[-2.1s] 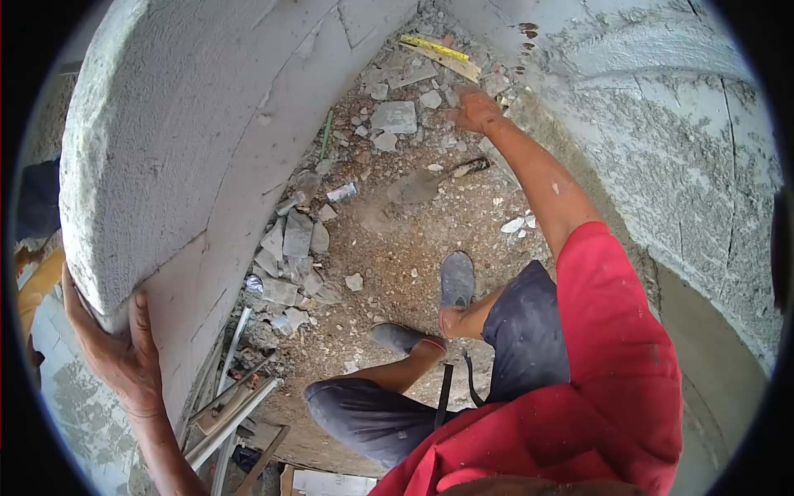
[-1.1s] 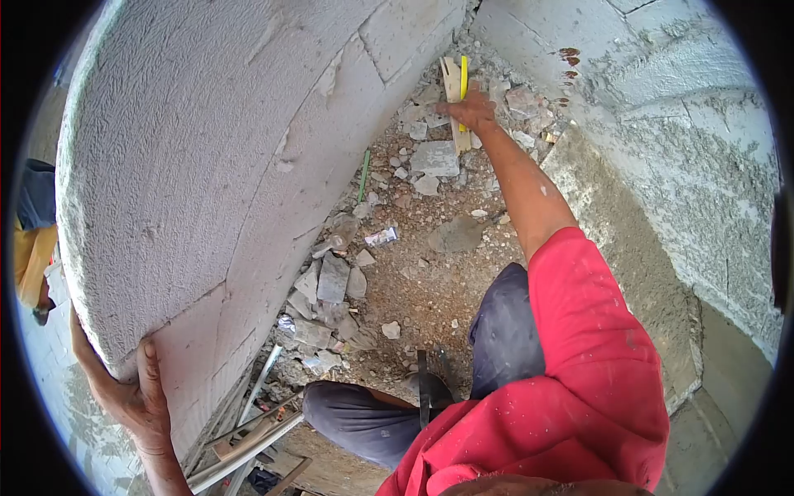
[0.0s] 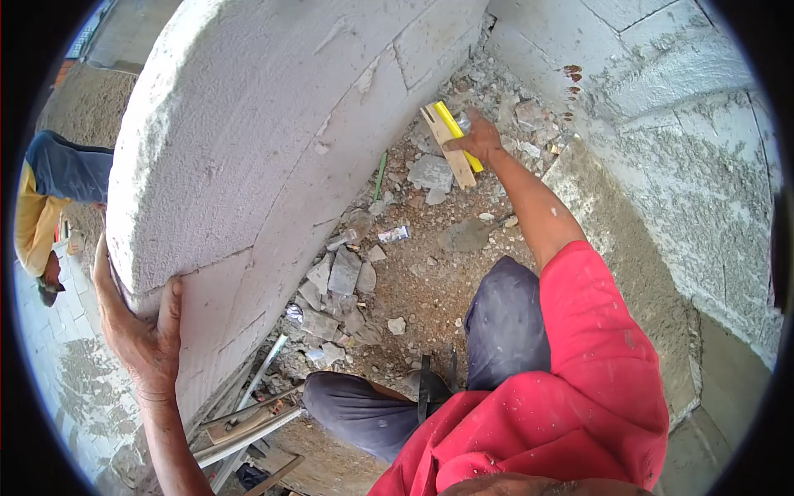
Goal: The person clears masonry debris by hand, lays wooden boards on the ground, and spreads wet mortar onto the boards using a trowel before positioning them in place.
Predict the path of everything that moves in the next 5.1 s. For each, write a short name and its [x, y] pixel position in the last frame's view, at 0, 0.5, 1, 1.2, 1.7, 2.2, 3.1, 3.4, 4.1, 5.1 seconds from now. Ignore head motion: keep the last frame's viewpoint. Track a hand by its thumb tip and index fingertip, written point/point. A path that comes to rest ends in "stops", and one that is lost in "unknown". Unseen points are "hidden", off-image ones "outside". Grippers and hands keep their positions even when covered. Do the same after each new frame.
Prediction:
flat grey block fragment: [429, 172] [429, 172] [429, 172] [437, 194] hidden hidden hidden hidden hidden hidden
bunch of broken block pieces: [339, 274] [339, 274] [339, 274] [339, 274] [339, 274] [339, 274] [337, 296] [340, 310] [359, 321] [363, 341]
left hand: [168, 278]/[104, 236] [161, 295]/[98, 251] [174, 284]/[118, 235] [171, 287]/[122, 239] [169, 287]/[110, 250] unknown

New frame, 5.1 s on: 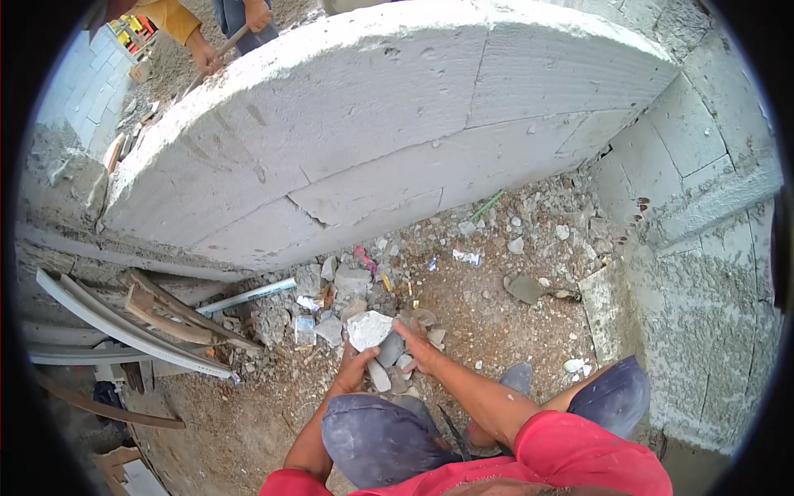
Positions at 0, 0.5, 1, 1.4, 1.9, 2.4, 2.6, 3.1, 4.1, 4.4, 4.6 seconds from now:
bunch of broken block pieces: [376, 337] [405, 302] hidden hidden hidden hidden hidden hidden hidden hidden hidden
squarish concrete chunk: [308, 279] [308, 279] [308, 279] [311, 277] [315, 276] [361, 306] [379, 330] [380, 311] [442, 235] hidden hidden
left hand: [377, 350]/[369, 327] [402, 333]/[402, 287] [359, 203]/[353, 158] [329, 286]/[301, 260] [325, 285]/[305, 265] [360, 327]/[350, 299] [374, 339]/[368, 309] [314, 276]/[292, 264] [368, 290]/[343, 260] [353, 294]/[341, 278] [349, 311]/[340, 298]
right hand: [396, 319]/[411, 317] [440, 302]/[441, 270] [608, 102]/[598, 81] [424, 389]/[412, 358] [422, 365]/[413, 331] [423, 375]/[404, 343] [425, 376]/[405, 344] [427, 371]/[405, 342] [468, 269]/[479, 195] [571, 87]/[579, 57] [442, 309]/[453, 275]

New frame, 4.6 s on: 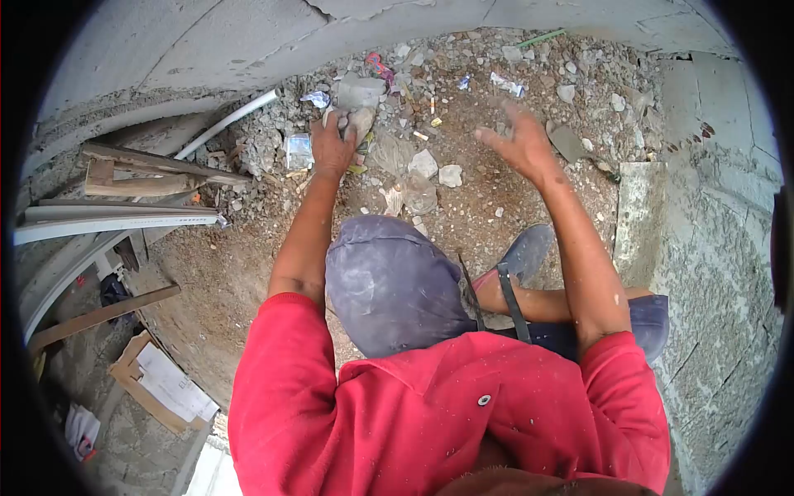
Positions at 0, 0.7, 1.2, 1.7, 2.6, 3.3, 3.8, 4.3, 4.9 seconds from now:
tan rubble piece: [360, 123] [368, 166] [373, 158] [371, 162] outside hidden hidden hidden hidden
small white block fragments: [433, 169] [431, 172] [404, 192] [441, 171] [720, 59] hidden hidden hidden hidden
left hand: [355, 126]/[343, 111] [371, 184]/[352, 149] [374, 178]/[348, 128] [366, 184]/[350, 159] [651, 17]/outside unknown
right hand: [480, 135]/[500, 96] [424, 197]/[434, 158] [405, 214]/[404, 173] [398, 220]/[383, 181] unknown

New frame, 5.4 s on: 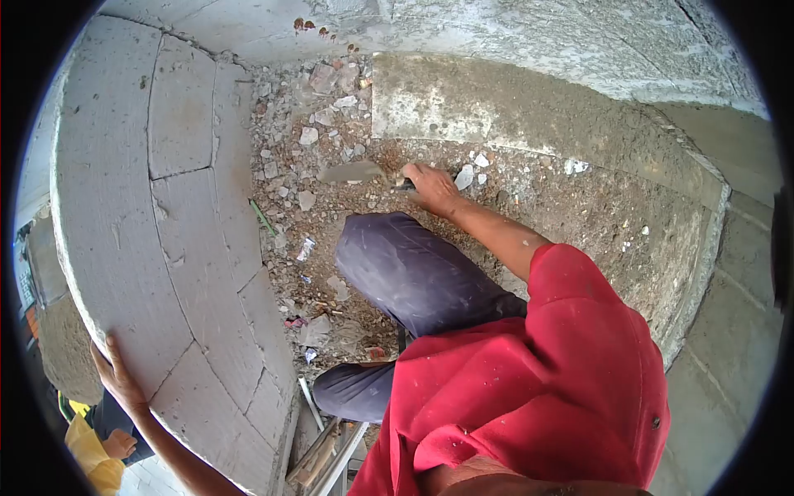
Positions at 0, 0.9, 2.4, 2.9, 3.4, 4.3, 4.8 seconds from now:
masonry trowel: [362, 172] [419, 217] [419, 217] [419, 217] [425, 215] [526, 137] [652, 162]
whitish mortar-stained board: [515, 109] [514, 109] [397, 96] [391, 99] [391, 99] [403, 103] [398, 165]
left hand: [106, 339]/[97, 331] [105, 338]/[98, 333] [105, 336]/[103, 326] [105, 339]/[103, 332] [108, 357]/[84, 356] [300, 127]/[308, 126] [373, 214]/[371, 207]
right hand: [416, 190]/[409, 173] [518, 129]/[511, 132] [404, 152]/[406, 152] [419, 217]/[421, 199] [452, 239]/[450, 226] [527, 185]/[537, 171] [640, 139]/[660, 125]

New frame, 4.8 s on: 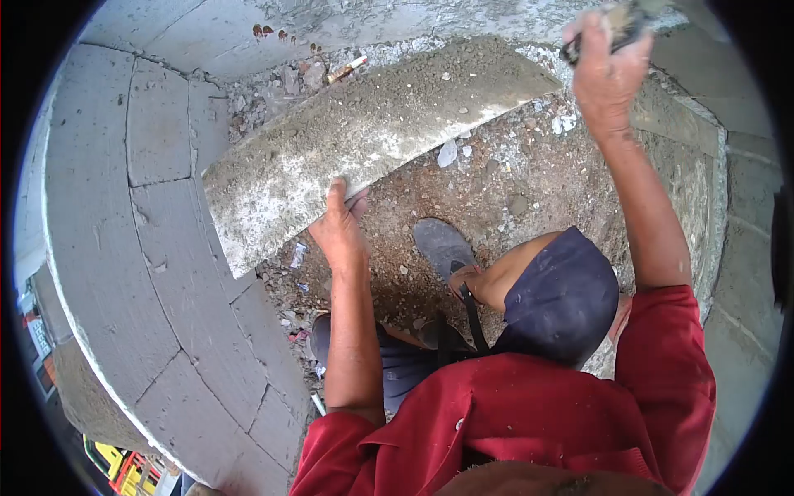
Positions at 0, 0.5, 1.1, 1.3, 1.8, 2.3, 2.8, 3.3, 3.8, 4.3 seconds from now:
masonry trowel: [610, 30] [510, 75] [382, 121] [416, 88] [468, 103] [357, 47] [366, 120] [577, 303] [604, 262] hidden
whitish mortar-stained board: [362, 134] [348, 152] [348, 188] [345, 182] [335, 188] [321, 273] [287, 245] [294, 222] stops
left hand: [336, 181]/[338, 179] [345, 213]/[350, 213] [329, 249]/[331, 248] [320, 244]/[320, 242] [308, 250]/[323, 245] [303, 376]/[308, 366] [317, 329]/[334, 311] [67, 334]/[50, 338] [94, 324]/[72, 324] [96, 324]/[71, 341]
right hand: [589, 15]/[610, 6] [531, 120]/[535, 115] [433, 146]/[432, 125] [455, 117]/[457, 103] [520, 142]/[520, 111] [422, 108]/[429, 90] [441, 156]/[442, 128] [566, 332]/[571, 326] [581, 287]/[584, 290] [579, 180]/[576, 182]

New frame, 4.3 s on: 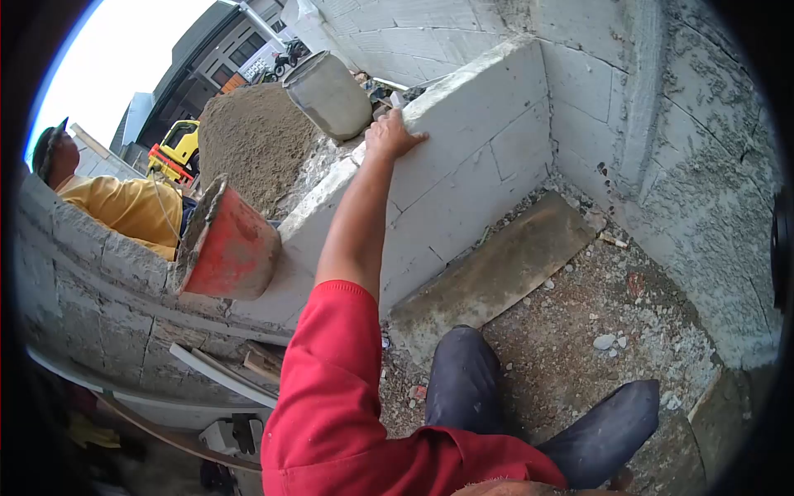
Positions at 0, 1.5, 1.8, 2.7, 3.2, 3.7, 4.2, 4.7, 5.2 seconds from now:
whitish mortar-stained board: [499, 273] [499, 273] [499, 273] [499, 273] [499, 273] [499, 273] [494, 282] [478, 324] [478, 324]
mortar-covered wooden board: [720, 422] [709, 428] [690, 407] [624, 348] [624, 348] [624, 348] [624, 348] [624, 348] [679, 394]
left hand: [425, 138]/[395, 112] [593, 342]/[584, 327] [614, 351]/[605, 347] [446, 337]/[450, 352] [392, 425]/[396, 432] [411, 417]/[411, 425] [404, 335]/[407, 342] [367, 368]/[364, 377] [602, 302]/[586, 305]
right hand: [642, 437]/[638, 439] [663, 421]/[663, 421] [622, 386]/[623, 383] [641, 381]/[639, 380] [590, 231]/[596, 227] [606, 242]/[604, 239] [636, 437]/[636, 439] [641, 451]/[640, 456] [651, 455]/[662, 461]

